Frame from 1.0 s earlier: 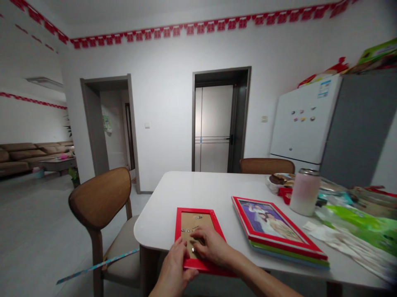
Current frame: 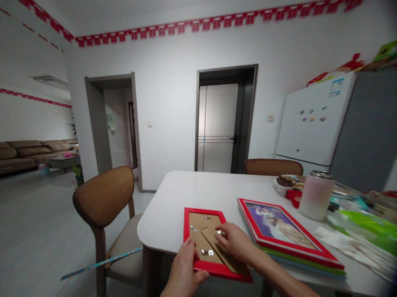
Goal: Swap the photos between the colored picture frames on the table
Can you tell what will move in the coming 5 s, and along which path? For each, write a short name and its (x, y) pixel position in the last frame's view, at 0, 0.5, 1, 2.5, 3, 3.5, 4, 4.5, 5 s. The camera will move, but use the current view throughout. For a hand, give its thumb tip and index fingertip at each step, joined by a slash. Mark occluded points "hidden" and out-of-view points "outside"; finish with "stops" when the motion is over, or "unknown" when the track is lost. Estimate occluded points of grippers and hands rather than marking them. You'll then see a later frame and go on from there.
brown backing board with stand: (209, 238) (198, 219) (166, 229) (163, 231) (163, 231) (163, 231) (163, 231) (167, 232) (165, 227)
photo of couple in red dress and dark suit: hidden hidden (209, 233) (186, 232) (191, 220) (214, 234) (211, 233) (208, 235) (212, 236)
left hand: (204, 274)/(201, 252) (186, 232)/(184, 219) (151, 231)/(152, 222) (181, 254)/(183, 232) (184, 222)/(184, 215) (197, 252)/(194, 232) (198, 256)/(196, 233) (162, 258)/(166, 231) (154, 240)/(157, 226)
right hand: (218, 236)/(215, 233) (208, 227)/(204, 220) (232, 235)/(230, 223) (199, 233)/(198, 224) (204, 221)/(199, 215) (227, 227)/(218, 219) (223, 226)/(216, 224) (204, 229)/(204, 221) (175, 243)/(173, 224)

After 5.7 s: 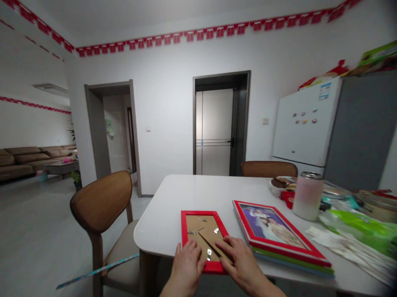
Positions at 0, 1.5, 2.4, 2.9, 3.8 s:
brown backing board with stand: (205, 237) (197, 241) (200, 240) stops
left hand: (204, 261)/(206, 254) (204, 286)/(194, 251) (202, 286)/(194, 250) (199, 281)/(193, 248) (194, 275)/(192, 249)
right hand: (222, 257)/(215, 244) (197, 218)/(196, 221) (189, 234)/(188, 239) (197, 244)/(190, 249) (197, 257)/(194, 259)

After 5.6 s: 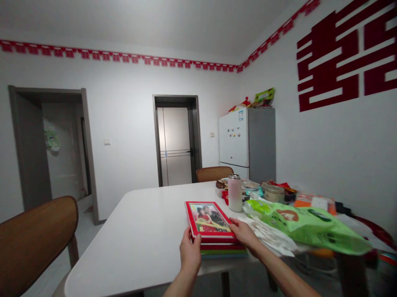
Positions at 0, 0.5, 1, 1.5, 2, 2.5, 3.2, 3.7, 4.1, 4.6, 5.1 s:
red picture frame: (208, 219) (185, 216) (157, 209) (149, 218) (149, 218) (154, 214) (155, 270) (164, 272) (160, 269) (157, 268) (159, 265)
photo of couple in red dress and dark suit: (208, 218) (185, 214) (157, 208) (152, 208) (145, 208) (156, 212) hidden hidden hidden hidden hidden
red picture frame with purple photo: (212, 239) (186, 235) (157, 223) (156, 213) stops
green picture frame: (217, 252) (187, 240) (157, 228) (140, 233) stops
blue picture frame: (218, 257) (188, 244) (157, 231) (147, 235) (147, 235) (147, 235) (147, 235) (147, 235) hidden hidden hidden
left hand: (200, 234)/(194, 225) (174, 234)/(174, 228) (137, 217)/(137, 215) (149, 202)/(143, 181) (131, 202)/(141, 221) (145, 231)/(149, 239) outside/(179, 273) outside/(190, 281) outside/(152, 282) outside/(156, 284) outside/(154, 279)
right hand: (229, 222)/(224, 218) (199, 220)/(198, 219) (173, 206)/(174, 202) (152, 200)/(159, 177) (156, 199)/(154, 220) (155, 231)/(150, 224) (177, 255)/(171, 240) (184, 261)/(178, 254) (178, 253)/(176, 258) (148, 263)/(148, 266) (158, 240)/(159, 241)

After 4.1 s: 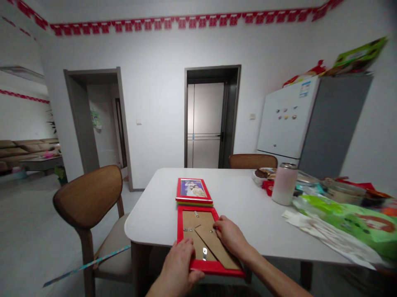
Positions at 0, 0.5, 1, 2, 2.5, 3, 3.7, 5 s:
red picture frame: (205, 237) (202, 235) (202, 233) (205, 235) (205, 235) (208, 234) (217, 233) (221, 238)
brown backing board with stand: (204, 237) (202, 234) (200, 233) (202, 229) (168, 223) (161, 231) (158, 230) (158, 230)
photo of couple in red dress and dark suit: hidden hidden hidden hidden (205, 233) (205, 233) (190, 222) (201, 221)
left hand: (201, 277)/(194, 244) (204, 275)/(200, 247) (202, 275)/(196, 242) (199, 274)/(197, 240) (155, 227)/(155, 216) (150, 234)/(149, 221) (185, 226)/(184, 210) (189, 225)/(189, 216)
right hand: (217, 228)/(214, 231) (188, 228)/(187, 231) (196, 212)/(195, 213) (213, 237)/(206, 225) (199, 223)/(197, 214) (227, 228)/(226, 216) (232, 225)/(229, 211) (212, 222)/(203, 221)

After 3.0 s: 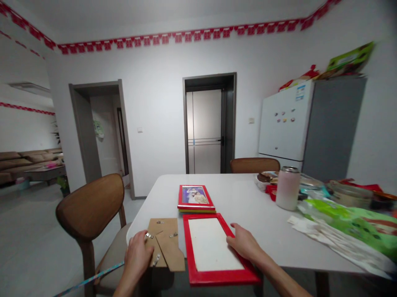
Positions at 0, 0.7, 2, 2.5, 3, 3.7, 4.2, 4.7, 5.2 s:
red picture frame: (212, 244) (221, 243) (224, 248) (224, 248) (224, 248) (224, 248) (220, 243) (219, 244) (215, 245)
brown backing board with stand: (164, 242) (160, 241) (160, 241) (160, 241) (160, 241) (207, 241) (219, 242) (219, 244) (214, 245)
photo of couple in red dress and dark suit: (212, 243) (192, 232) (203, 230) (223, 244) (220, 247) hidden hidden hidden hidden
left hand: (152, 245)/(151, 231) (187, 236)/(186, 219) (191, 235)/(191, 225) (213, 289)/(211, 256) (182, 283)/(186, 248) (198, 262)/(207, 243) (233, 289)/(222, 253) (222, 289)/(214, 255) (221, 293)/(212, 258)
right hand: (231, 238)/(230, 224) (235, 234)/(232, 219) (215, 231)/(206, 230) (234, 231)/(224, 227) (230, 232)/(228, 230) (227, 270)/(219, 241) (239, 259)/(232, 247) (234, 240)/(229, 244) (205, 222)/(205, 225)

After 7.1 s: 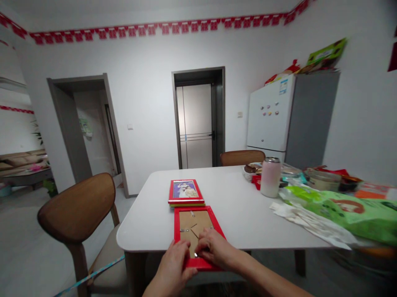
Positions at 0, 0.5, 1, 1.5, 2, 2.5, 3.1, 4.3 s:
red picture frame: (198, 233) (200, 235) (229, 214) (251, 212) (242, 215) stops
photo of couple in red dress and dark suit: hidden hidden hidden (251, 211) (242, 214) stops
red picture frame with purple photo: (185, 191) (185, 191) (185, 191) (185, 191) (185, 191) (183, 200) (195, 238) (197, 243)
left hand: (194, 272)/(192, 244) (203, 281)/(202, 250) (233, 244)/(230, 232) (236, 229)/(236, 217) (204, 223)/(199, 212) unknown
right hand: (201, 251)/(196, 257) (220, 247)/(208, 240) (231, 239)/(220, 232) (270, 212)/(266, 207) (227, 205)/(225, 200) (186, 219)/(183, 213) (212, 221)/(203, 212) (199, 223)/(196, 224)

